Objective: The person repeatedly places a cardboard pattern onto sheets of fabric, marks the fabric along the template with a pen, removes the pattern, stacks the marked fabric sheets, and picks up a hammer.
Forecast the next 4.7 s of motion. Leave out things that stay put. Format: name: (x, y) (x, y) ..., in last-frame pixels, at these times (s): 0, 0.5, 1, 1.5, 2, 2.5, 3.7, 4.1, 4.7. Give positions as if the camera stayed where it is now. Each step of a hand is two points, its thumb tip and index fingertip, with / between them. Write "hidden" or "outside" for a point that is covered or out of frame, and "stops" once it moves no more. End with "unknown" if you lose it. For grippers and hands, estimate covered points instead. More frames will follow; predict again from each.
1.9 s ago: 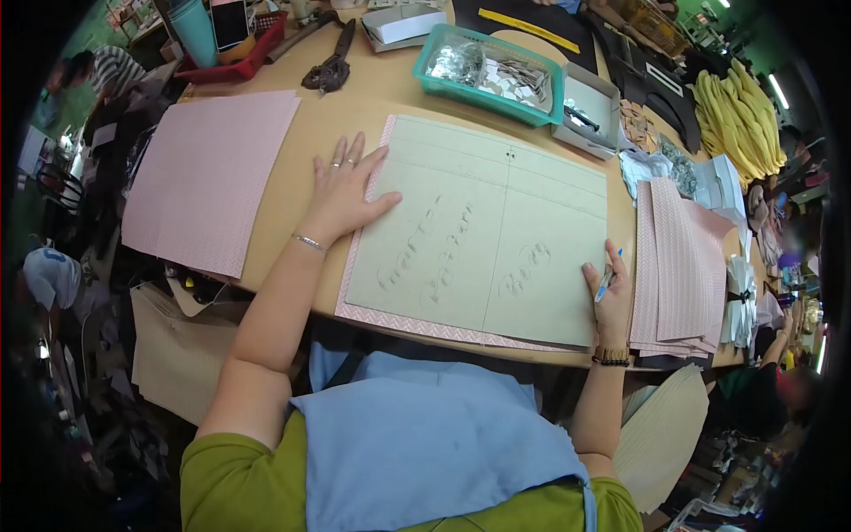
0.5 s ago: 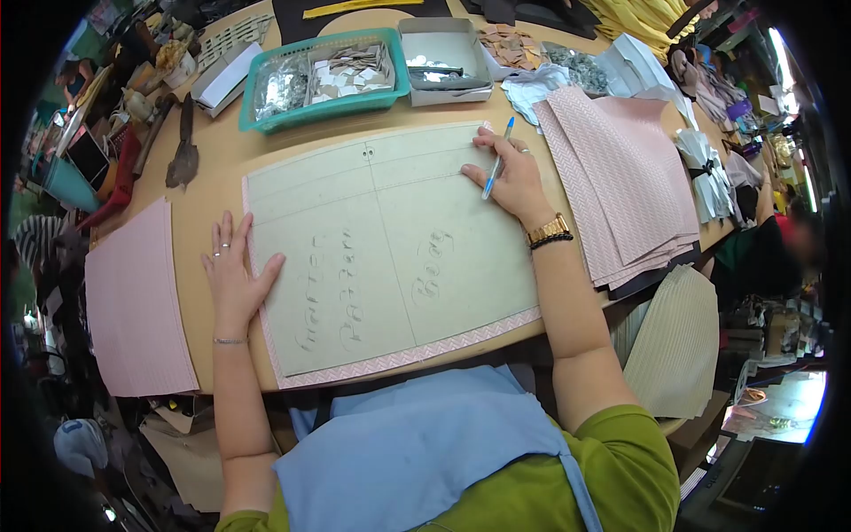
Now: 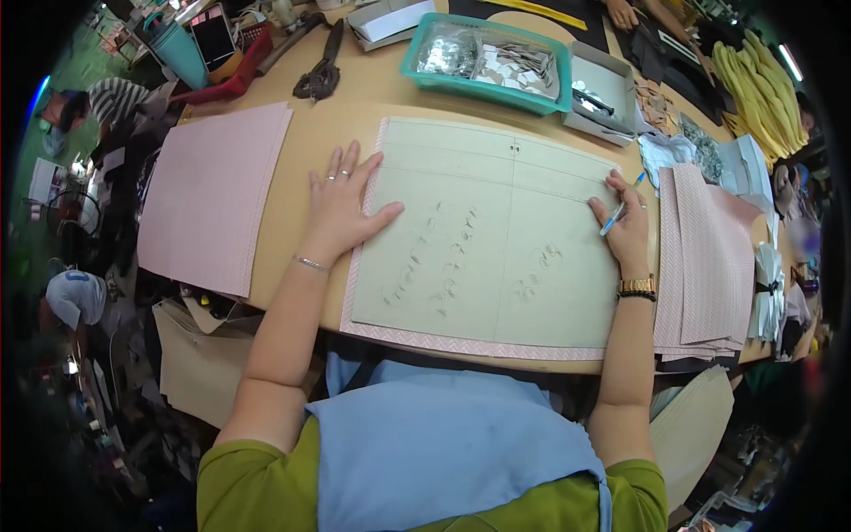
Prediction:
pale green cardboard pattern: (497, 233) (496, 236) (497, 237) (497, 237) (497, 237) (497, 237) (497, 237) (481, 220) (421, 115)
blue ballpoint pen: (621, 206) (622, 206) (605, 228) (397, 327) (395, 334) (622, 352) (622, 327) (607, 317) (651, 268)
pink woven fabric sheet: (493, 241) (493, 241) (493, 241) (493, 241) (493, 241) (493, 241) (493, 241) (493, 241) (533, 264)
left hand: (397, 210)/(376, 157) (398, 207)/(387, 152) (417, 266)/(415, 179) (416, 267)/(418, 179) (416, 267)/(416, 179) (418, 262)/(425, 170) (419, 254)/(397, 169) (356, 179)/(352, 144) (280, 159)/(317, 145)
right hand: (592, 203)/(608, 181) (592, 199)/(607, 180) (593, 219)/(587, 195) (375, 338)/(377, 332) (374, 342)/(373, 336) (596, 350)/(596, 348) (605, 324)/(618, 306) (588, 319)/(603, 302) (651, 266)/(650, 256)

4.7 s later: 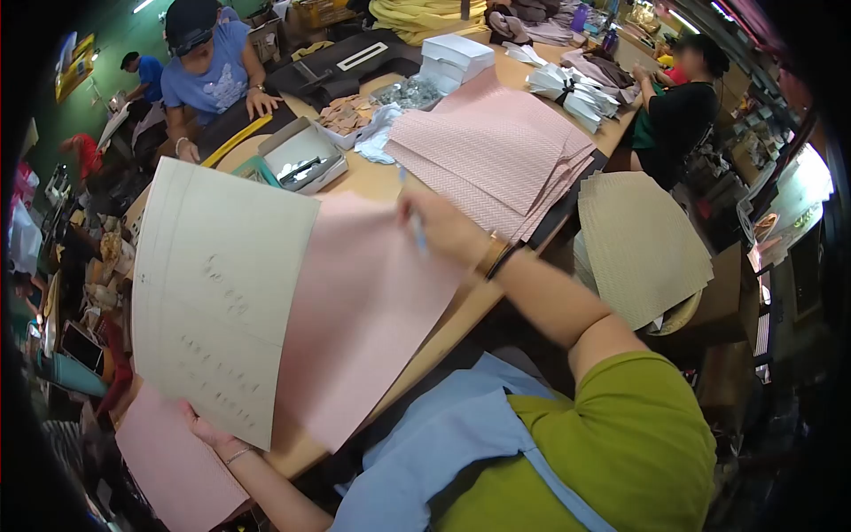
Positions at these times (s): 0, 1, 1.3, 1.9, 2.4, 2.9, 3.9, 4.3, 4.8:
pale green cardboard pattern: (223, 295) (311, 314) (359, 139) (404, 141) (352, 303) (335, 317) (327, 317) stops
blue ballpoint pen: (414, 219) (449, 243) (485, 214) (556, 156) (439, 231) (426, 236) (399, 158) (397, 156) (376, 194)
pink woven fabric sheet: (362, 306) (493, 142) stops
pink woven fabric sheet: (175, 465) (175, 465) (175, 462) (322, 345) (332, 326) stops
left hand: (180, 396)/(191, 370) (188, 389)/(196, 368) (203, 437)/(184, 442) (263, 397)/(224, 368) (273, 389)/(235, 371) (258, 360)/(221, 343) (256, 362)/(221, 341) unknown
right hand: (413, 219)/(404, 215) (426, 256)/(419, 237) (508, 163)/(493, 146) (530, 145)/(515, 140) (421, 245)/(416, 224) (408, 262)/(406, 234) (426, 146)/(409, 149) (404, 145)/(392, 150) (359, 222)/(359, 196)

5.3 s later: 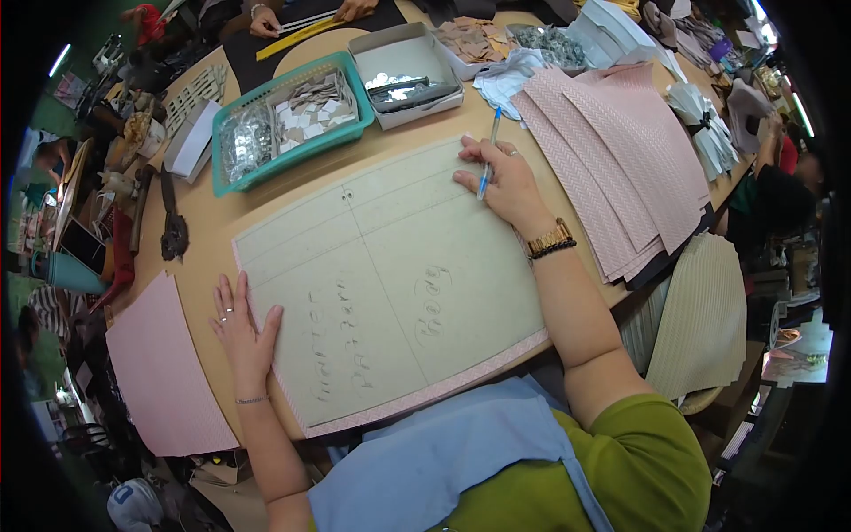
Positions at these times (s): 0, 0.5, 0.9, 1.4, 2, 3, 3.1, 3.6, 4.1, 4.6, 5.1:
blue ballpoint pen: (489, 154) (483, 176) (489, 173) (489, 173) (544, 140) (329, 432) (329, 433) (553, 331) (585, 320) (595, 307) (534, 290)
right hand: (460, 178)/(465, 145) (460, 176)/(461, 146) (460, 174)/(463, 155) (460, 172)/(465, 152) (542, 135)/(529, 121) (328, 440)/(323, 438) (324, 442)/(318, 441) (532, 341)/(529, 339) (563, 327)/(564, 326) (573, 311)/(567, 306) (513, 312)/(519, 291)

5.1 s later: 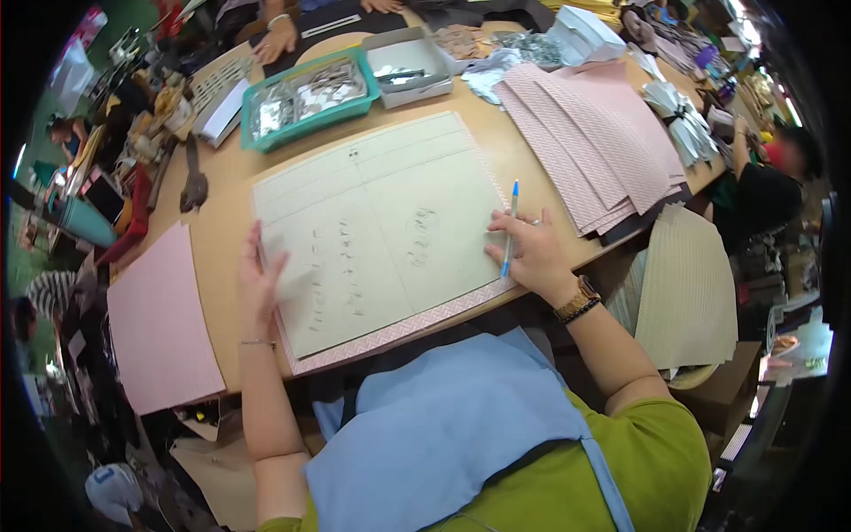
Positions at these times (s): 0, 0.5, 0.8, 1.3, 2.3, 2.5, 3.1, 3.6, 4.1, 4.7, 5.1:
pale green cardboard pattern: (380, 233) (371, 227) (293, 162) (301, 173) (384, 134) (395, 129) (431, 97) (451, 189) (390, 214) (378, 232) (380, 240)
blue ballpoint pen: (511, 229) (533, 206) (507, 197) (688, 60) (557, 215) (570, 215) (615, 217) (601, 188) (508, 189) (519, 194) (540, 152)
pink woven fabric sheet: (383, 241) (383, 241) (406, 256) (579, 105) (598, 126) stops
pink woven fabric sheet: (162, 326) (162, 326) (162, 326) (162, 326) (163, 319) (173, 320) (286, 288) (344, 247) (354, 232) (381, 245) (381, 245)
left hand: (285, 250)/(256, 220) (248, 252)/(246, 230) (199, 259)/(205, 236) (203, 256)/(205, 233) (206, 307)/(185, 304) (204, 307)/(187, 305) (261, 290)/(239, 256) (302, 245)/(280, 222) (273, 243)/(248, 220) stops
right hand: (493, 250)/(497, 230) (513, 206)/(513, 193) (486, 208)/(495, 196) (677, 46)/(674, 42) (502, 182)/(491, 164) (522, 179)/(508, 161) (601, 162)/(574, 146) (562, 172)/(554, 165) (476, 182)/(484, 152) (493, 191)/(499, 168) (517, 130)/(506, 126)

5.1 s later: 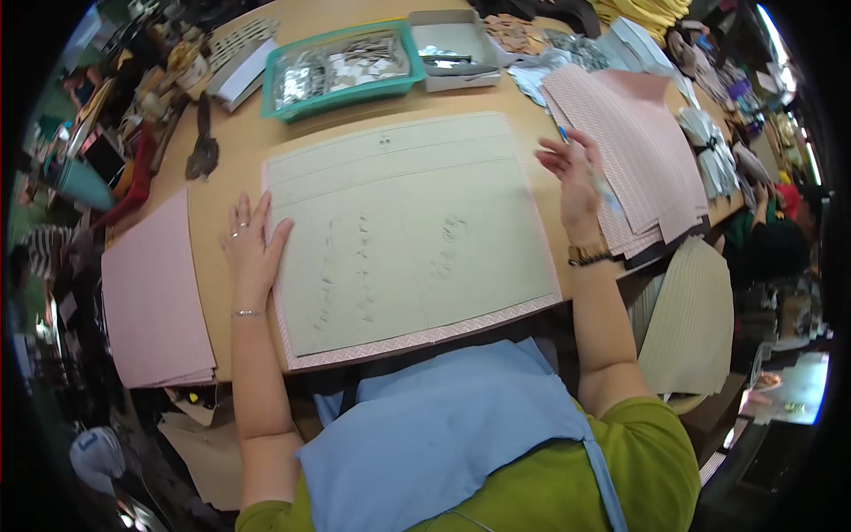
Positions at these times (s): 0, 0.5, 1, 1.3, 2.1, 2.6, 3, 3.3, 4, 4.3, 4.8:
blue ballpoint pen: (589, 169) (551, 192) (532, 161) (545, 222) (586, 215) (558, 207) (555, 206) (539, 217) (515, 168) stops
right hand: (570, 143)/(557, 135) (535, 175)/(542, 156) (512, 161)/(532, 130) (528, 211)/(543, 179) (572, 189)/(573, 188) (549, 191)/(559, 185) (543, 188)/(557, 178) (513, 204)/(530, 183) (489, 170)/(502, 145) stops

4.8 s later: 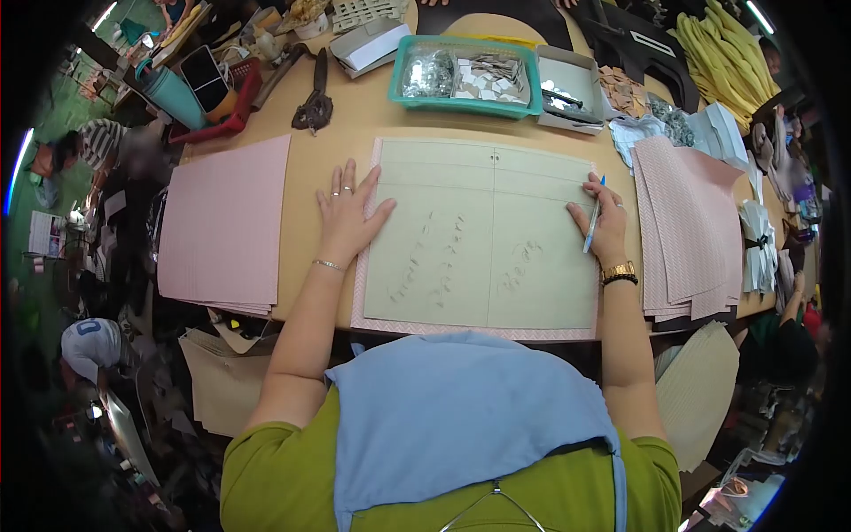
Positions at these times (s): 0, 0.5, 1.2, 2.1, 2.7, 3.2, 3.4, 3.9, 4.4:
blue ballpoint pen: (594, 215) (593, 215) (609, 176) (479, 236) (448, 322) (483, 316) (607, 319) (617, 337) (621, 329)
left hand: (391, 205)/(375, 170) (390, 201)/(373, 168) (427, 256)/(414, 177) (427, 250)/(411, 179) (429, 255)/(412, 179) (426, 252)/(415, 178) (426, 255)/(418, 172) (421, 252)/(419, 170) (426, 254)/(406, 175)
right hand: (572, 208)/(586, 188) (571, 208)/(586, 189) (587, 157)/(582, 150) (441, 246)/(443, 240) (420, 328)/(418, 324) (462, 322)/(460, 317) (576, 321)/(576, 320) (590, 333)/(591, 333) (599, 311)/(599, 299)

